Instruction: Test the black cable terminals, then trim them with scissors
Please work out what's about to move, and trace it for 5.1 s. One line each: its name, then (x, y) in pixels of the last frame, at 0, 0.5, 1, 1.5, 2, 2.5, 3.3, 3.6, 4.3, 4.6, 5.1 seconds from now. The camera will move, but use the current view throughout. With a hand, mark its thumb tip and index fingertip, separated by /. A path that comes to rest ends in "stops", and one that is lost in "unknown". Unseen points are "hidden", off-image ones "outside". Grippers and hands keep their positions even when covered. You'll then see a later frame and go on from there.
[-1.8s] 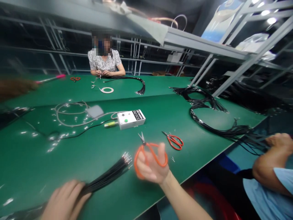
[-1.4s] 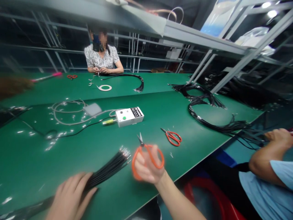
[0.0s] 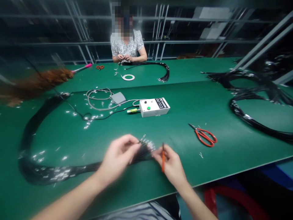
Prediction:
orange-handled scissors: (163, 158) (164, 150) (167, 165) (166, 169) (168, 167) (169, 166) (168, 153) (167, 152) (168, 156) (171, 155) (164, 158)
single black cable: (136, 143) (142, 163) (143, 168) (142, 162) (143, 163) (144, 161) (145, 163) (144, 163) (143, 158) stops
left hand: (140, 145)/(139, 149) (146, 165)/(145, 167) (147, 168)/(147, 171) (146, 164)/(146, 167) (144, 164)/(148, 165) (144, 164)/(147, 166) (146, 165)/(150, 167) (146, 164)/(149, 167) (147, 159)/(146, 165) stops
right hand: (152, 155)/(157, 155) (151, 150)/(157, 149) (155, 160)/(161, 163) (150, 165)/(157, 164) (151, 166)/(158, 163) (152, 163)/(161, 162) (153, 156)/(159, 157) (152, 159)/(159, 156) (151, 157)/(159, 160) (153, 154)/(160, 156) (151, 155)/(157, 157)

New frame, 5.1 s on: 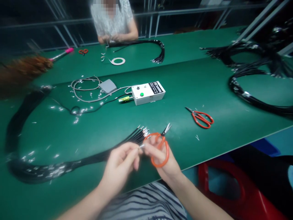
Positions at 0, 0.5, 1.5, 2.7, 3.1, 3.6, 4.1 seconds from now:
orange-handled scissors: (159, 145) (159, 145) (158, 154) (158, 159) (164, 146) (163, 143) (142, 122)
single black cable: (136, 149) (136, 149) (133, 144) (136, 148) (134, 145) (136, 146) (129, 135)
left hand: (140, 148)/(141, 154) (141, 149)/(139, 157) (137, 143)/(139, 147) (140, 146)/(140, 154) (137, 144)/(137, 151) (140, 147)/(139, 148) (134, 136)/(136, 142)
right hand: (145, 145)/(153, 145) (142, 148)/(151, 145) (145, 154)/(155, 153) (141, 162)/(157, 164) (147, 148)/(157, 152) (142, 143)/(154, 142) (132, 121)/(137, 120)

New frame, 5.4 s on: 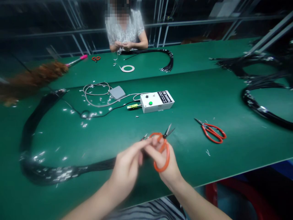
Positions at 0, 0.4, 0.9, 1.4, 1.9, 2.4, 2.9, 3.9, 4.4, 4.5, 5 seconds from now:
orange-handled scissors: (161, 147) (158, 150) (137, 152) (139, 154) (168, 142) (178, 143) (172, 145) (159, 140) (156, 136) (156, 135) (157, 137)
bundle of black cables: (35, 173) (35, 173) (35, 173) (35, 173) (35, 173) (35, 173) (35, 176) (4, 171) stops
single black cable: (141, 149) (130, 148) (117, 149) (116, 152) (116, 135) (148, 194) (120, 150) (121, 124) (122, 125) (122, 125) (127, 137)
left hand: (140, 151)/(149, 143) (130, 147)/(133, 141) (117, 148)/(123, 141) (121, 150)/(127, 143) (118, 135)/(116, 125) (155, 196)/(156, 201) (118, 150)/(121, 149) (117, 132)/(118, 134) (117, 132)/(118, 133) (118, 132)/(119, 133) (96, 132)/(102, 127)
right hand: (145, 144)/(155, 147) (141, 148)/(149, 150) (127, 153)/(140, 150) (131, 154)/(142, 153) (161, 132)/(160, 145) (185, 129)/(165, 140) (178, 128)/(160, 144) (161, 132)/(158, 144) unknown

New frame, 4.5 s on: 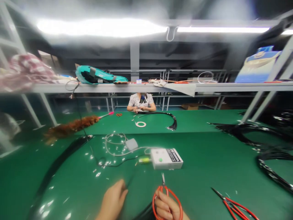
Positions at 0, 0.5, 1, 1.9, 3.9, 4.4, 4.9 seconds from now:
orange-handled scissors: (166, 199) (168, 202) (177, 208) (176, 210) (235, 115) (175, 74) (188, 148)
single black cable: (130, 180) (127, 186) stops
single black cable: hidden hidden hidden (117, 184) hidden hidden (149, 197)
left hand: (124, 190)/(125, 192) (106, 184)/(111, 179) outside (125, 206)/(126, 212) unknown
right hand: (161, 192)/(162, 202) (163, 191)/(161, 201) (166, 195)/(163, 196) (163, 205)/(168, 212) (233, 116)/(239, 119) (176, 76)/(178, 75) (173, 144)/(181, 151)

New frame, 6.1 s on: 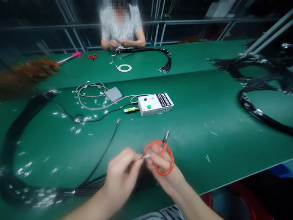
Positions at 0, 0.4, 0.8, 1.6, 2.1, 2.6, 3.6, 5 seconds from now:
orange-handled scissors: (160, 154) (159, 158) (164, 156) (154, 166) (157, 162) (158, 163) (154, 165) hidden
single black cable: (141, 159) (141, 155) (141, 155) (134, 148) (135, 150) stops
left hand: (139, 159)/(142, 165) (138, 157)/(142, 161) (138, 158)/(143, 160) (137, 147)/(133, 153) (139, 148)/(134, 154) (139, 149)/(134, 156) (139, 150)/(134, 157) (140, 154)/(138, 160)
right hand: (150, 154)/(155, 154) (146, 157)/(154, 158) (146, 154)/(157, 155) (141, 170)/(152, 167) (144, 169)/(155, 171) (149, 162)/(155, 175) (141, 164)/(151, 168) unknown

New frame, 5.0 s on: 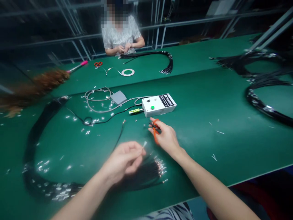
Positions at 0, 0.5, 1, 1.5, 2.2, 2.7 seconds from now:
orange-handled scissors: hidden (164, 142) (161, 145) (160, 148) (151, 150) (153, 150)
single black cable: (142, 149) (143, 149) (140, 146) (142, 146) (133, 144) (135, 145)
left hand: (146, 150)/(144, 157) (147, 147)/(142, 153) (143, 145)/(142, 150) (142, 149)/(145, 141) (135, 143)/(137, 139) (136, 144)/(139, 139)

